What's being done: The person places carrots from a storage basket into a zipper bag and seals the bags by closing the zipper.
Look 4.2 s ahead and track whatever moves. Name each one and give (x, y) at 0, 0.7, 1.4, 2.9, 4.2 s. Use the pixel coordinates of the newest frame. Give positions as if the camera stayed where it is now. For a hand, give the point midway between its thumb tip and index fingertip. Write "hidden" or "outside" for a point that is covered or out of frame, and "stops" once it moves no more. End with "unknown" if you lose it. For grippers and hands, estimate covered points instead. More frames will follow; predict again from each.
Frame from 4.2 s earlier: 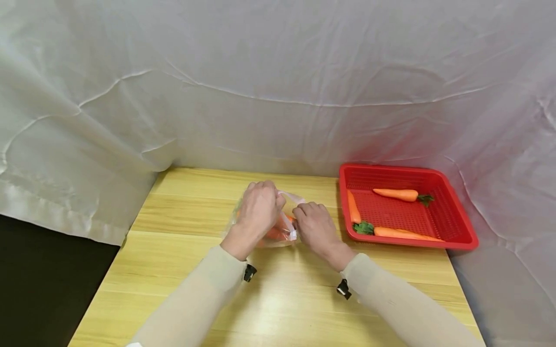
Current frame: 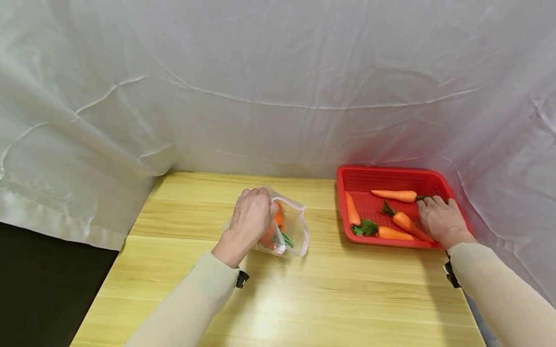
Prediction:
orange carrot with green top: (411, 227) (411, 224) (410, 223) (397, 216) (394, 196)
right hand: (422, 214) (418, 214) (414, 215) (404, 215) (405, 203)

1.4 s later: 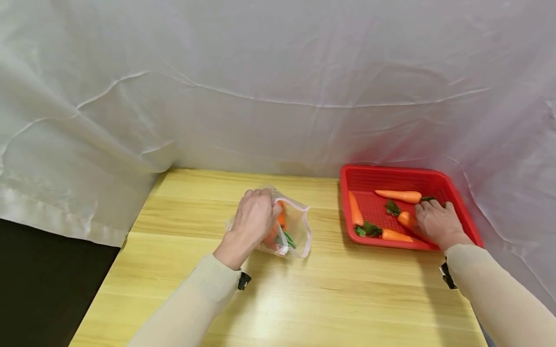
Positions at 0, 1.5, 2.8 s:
orange carrot with green top: (414, 226) (401, 217) (400, 198)
right hand: (418, 217) (408, 217) (410, 204)

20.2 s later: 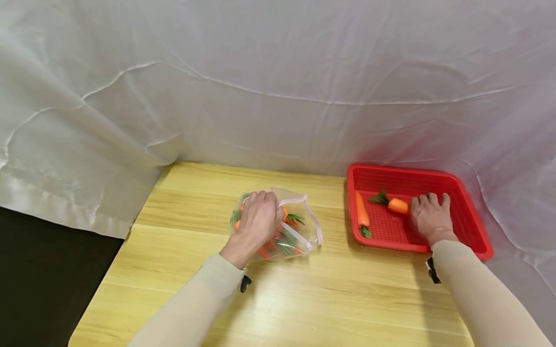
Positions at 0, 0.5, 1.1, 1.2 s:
orange carrot with green top: (406, 208) (412, 196) (416, 185) (414, 184)
right hand: (419, 206) (427, 197) (431, 192) (429, 191)

